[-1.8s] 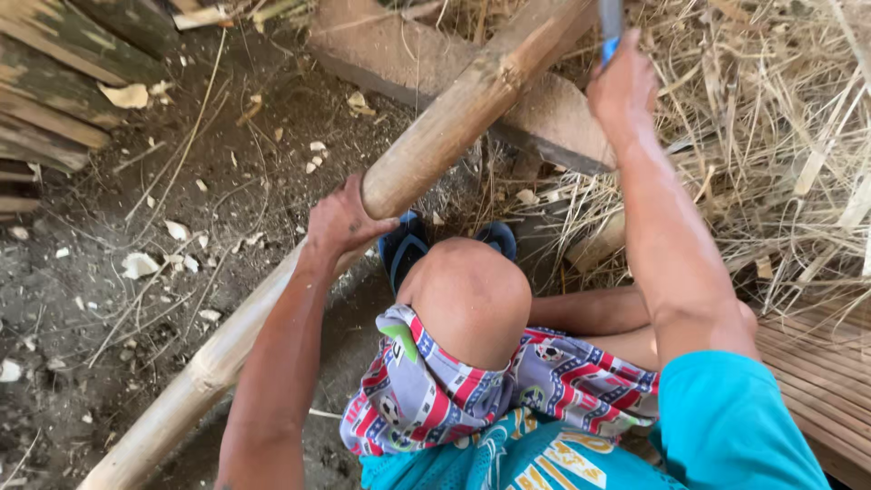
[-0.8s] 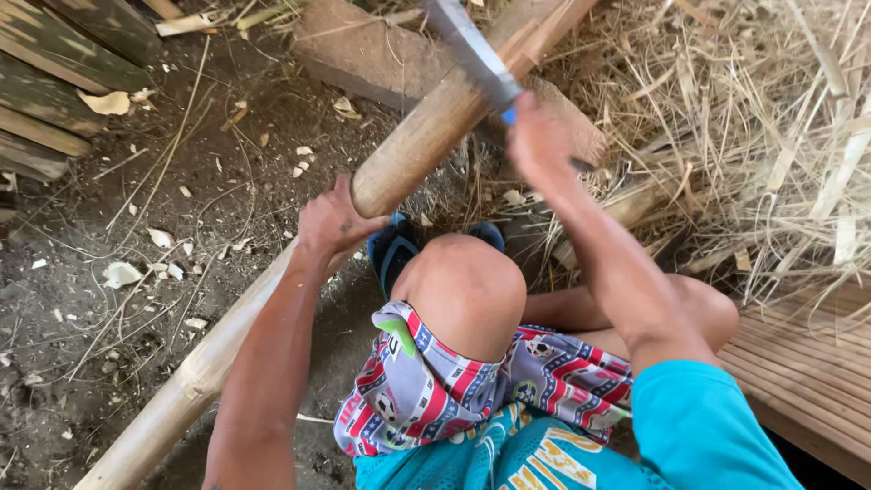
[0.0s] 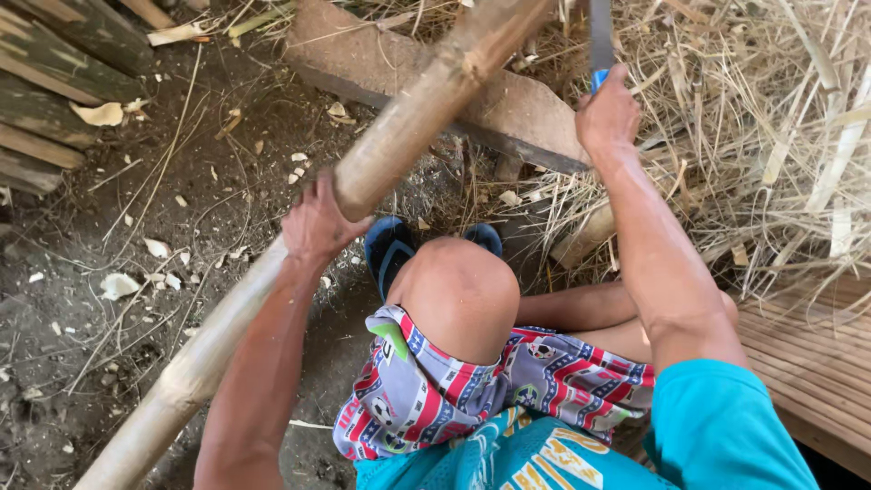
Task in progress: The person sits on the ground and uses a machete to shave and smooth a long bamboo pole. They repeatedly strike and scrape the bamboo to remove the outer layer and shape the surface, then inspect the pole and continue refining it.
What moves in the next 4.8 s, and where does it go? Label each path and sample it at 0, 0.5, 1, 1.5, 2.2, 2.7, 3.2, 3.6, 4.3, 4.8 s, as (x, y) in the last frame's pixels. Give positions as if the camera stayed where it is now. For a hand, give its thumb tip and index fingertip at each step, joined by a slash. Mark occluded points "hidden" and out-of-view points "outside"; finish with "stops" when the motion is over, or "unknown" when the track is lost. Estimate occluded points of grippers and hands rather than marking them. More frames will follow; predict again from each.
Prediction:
long bamboo pole: (361, 180) (364, 185) (359, 180) (361, 188) (361, 185) (359, 192) (355, 188) (365, 194) (373, 195) (371, 205)
machete with blue handle: (600, 44) (409, 96) (379, 139) (408, 111) (458, 71) (443, 84) (424, 119) (454, 95) (493, 61) (467, 85)
left hand: (373, 221)/(325, 166) (378, 223)/(329, 175) (376, 219)/(331, 172) (378, 220)/(330, 179) (378, 221)/(334, 181) (372, 223)/(333, 180) (368, 221)/(333, 175) (377, 225)/(334, 178) (383, 232)/(345, 187) (382, 238)/(339, 194)
right hand: (591, 96)/(607, 84) (476, 156)/(472, 140) (456, 161)/(453, 147) (490, 134)/(493, 149) (491, 117)/(489, 113) (486, 128)/(487, 131) (506, 139)/(504, 128) (505, 154)/(511, 137) (536, 119)/(537, 101) (500, 133)/(501, 129)

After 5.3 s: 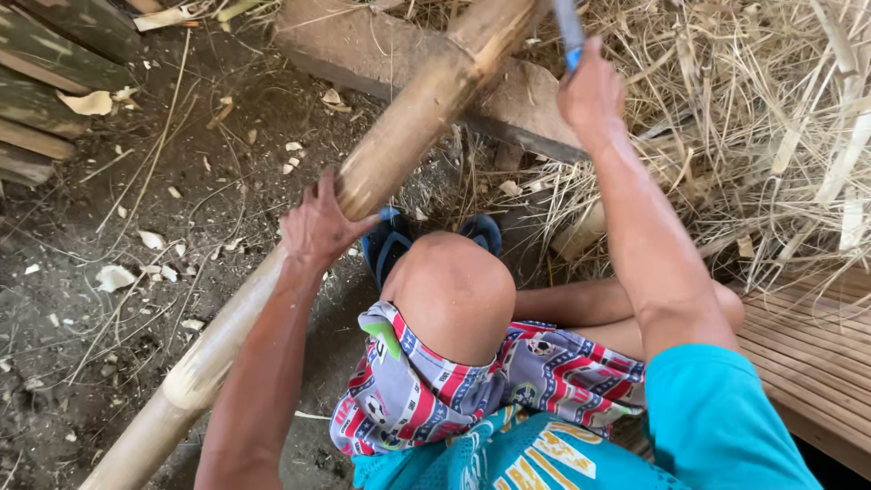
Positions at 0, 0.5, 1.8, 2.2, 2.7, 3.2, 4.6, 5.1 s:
machete with blue handle: (569, 30) (453, 62) (519, 41) (390, 158) (518, 47) (446, 71) (494, 41) (480, 62)
right hand: (574, 79)/(580, 63) (490, 121)/(490, 116) (519, 99)/(515, 95) (482, 148)/(472, 141) (546, 96)/(549, 94) (497, 133)/(496, 117) (540, 98)/(537, 65) (519, 123)/(521, 117)

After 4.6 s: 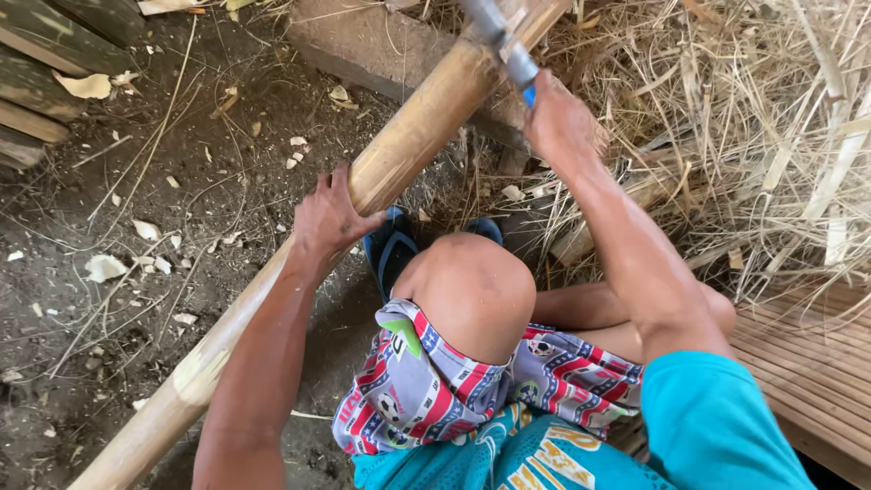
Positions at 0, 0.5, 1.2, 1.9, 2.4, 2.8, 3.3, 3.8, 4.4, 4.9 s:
long bamboo pole: (374, 180) (379, 180) (384, 184) (384, 185) (370, 185) (370, 182) (365, 185) (363, 193) (365, 182) (364, 174)
machete with blue handle: (509, 52) (495, 71) (544, 54) (421, 142) (536, 65) (381, 136) (413, 120) (387, 157) (592, 35) (479, 60)
left hand: (388, 218)/(340, 162) (387, 219)/(355, 172) (394, 222)/(356, 175) (394, 223)/(355, 173) (378, 220)/(339, 171) (381, 220)/(339, 174) (378, 221)/(340, 176) (375, 221)/(338, 174) (376, 218)/(340, 175) (375, 210)/(344, 166)
right hand: (550, 110)/(550, 78) (530, 133)/(532, 127) (550, 105)/(561, 87) (507, 155)/(507, 158) (559, 125)/(574, 110) (474, 165)/(472, 153) (504, 139)/(502, 137) (481, 154)/(481, 151) (576, 80)/(587, 62) (522, 113)/(521, 110)

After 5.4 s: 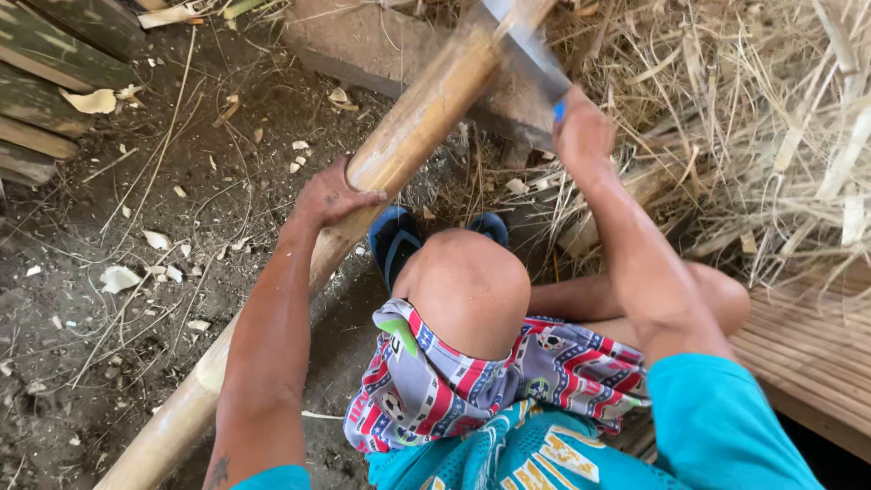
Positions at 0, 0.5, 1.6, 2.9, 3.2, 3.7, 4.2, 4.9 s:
long bamboo pole: (373, 167) (379, 181) (376, 180) (374, 171) (377, 170) (345, 161) (288, 235) (246, 228)
machete with blue handle: (536, 60) (524, 64) (465, 65) (576, 22) (573, 46) (621, 44) outside outside
left hand: (385, 204)/(352, 165) (393, 214)/(345, 158) (390, 216)/(346, 167) (388, 213)/(338, 158) (388, 208)/(342, 155) (346, 199)/(312, 154) (190, 62)/(137, 34) (208, 259)/(249, 282)
right hand: (563, 119)/(570, 108) (543, 132)/(561, 108) (519, 124)/(519, 111) (605, 79)/(611, 68) (577, 118)/(594, 105) (585, 80)/(617, 47) (369, 99)/(360, 67) (346, 162)/(266, 126)

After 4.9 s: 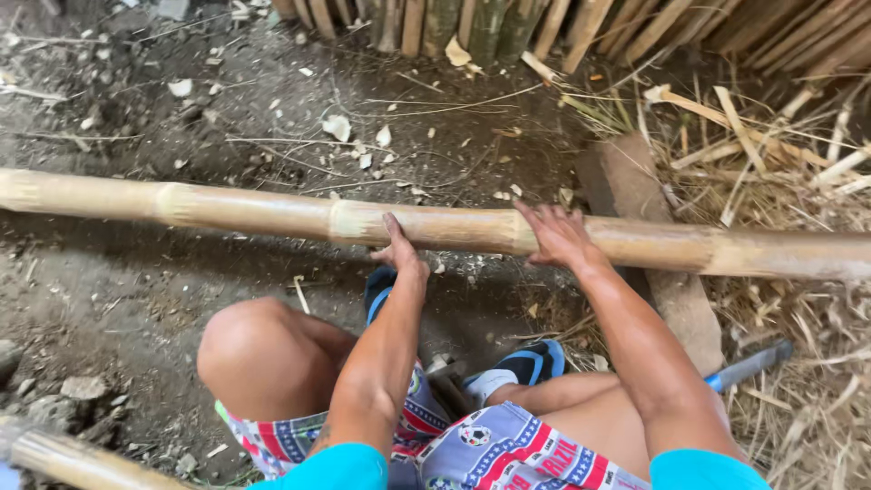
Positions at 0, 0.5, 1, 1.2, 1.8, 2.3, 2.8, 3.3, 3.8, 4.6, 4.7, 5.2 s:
long bamboo pole: (429, 226) (411, 224) (388, 184) (352, 136) (378, 68) (451, 89) (478, 10) (588, 137) (544, 256) (552, 257) (597, 267) (569, 286)
left hand: (390, 214)/(375, 245) (356, 215)/(368, 214) (262, 177)/(254, 173) (258, 159)/(206, 114) outside (484, 17)/outside (540, 41)/outside (551, 202)/(579, 70) (479, 295)/(497, 236) (627, 312)/(667, 255) (586, 298)/(631, 246) (558, 313)/(565, 256)
right hand: (529, 269)/(517, 203) (529, 253)/(534, 192) (491, 238)/(531, 159) (459, 223)/(520, 124) (486, 181)/(529, 90) (479, 186)/(486, 84) (739, 27)/outside outside (636, 258)/(622, 241) (550, 287)/(551, 273) (618, 297)/(595, 279) (662, 312)/(637, 322)

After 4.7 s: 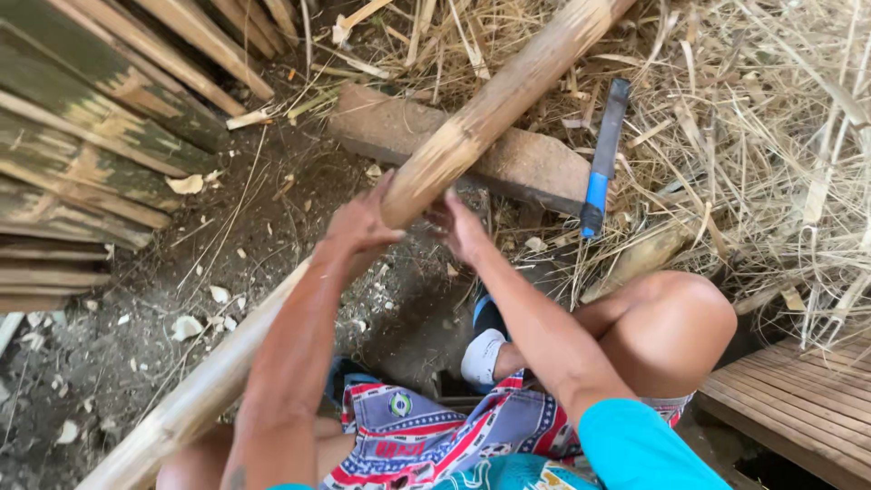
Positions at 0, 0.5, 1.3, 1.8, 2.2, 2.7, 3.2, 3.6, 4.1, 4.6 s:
long bamboo pole: (397, 204) (401, 236) (392, 237) (356, 257) (359, 287) (378, 285) stops
machete with blue handle: (604, 157) (604, 157) (604, 157) (604, 157) (604, 157) (641, 192) (558, 145) (516, 179) (590, 138) (570, 111)
left hand: (404, 241)/(390, 168) (395, 276)/(373, 222) (367, 240)/(342, 231) (451, 233)/(429, 173) (473, 246)/(462, 182) (495, 232)/(468, 177) (504, 235)/(476, 189) (505, 236)/(473, 192) (502, 233)/(472, 189) (499, 233)/(473, 190)
right hand: (441, 202)/(425, 203) (479, 175)/(494, 190) (405, 257)/(391, 252) (480, 183)/(480, 183) (542, 197)/(546, 192) (617, 195)/(633, 195) (571, 208)/(582, 203) (577, 215)/(576, 206) (589, 183)/(598, 176) (562, 166)/(574, 156)

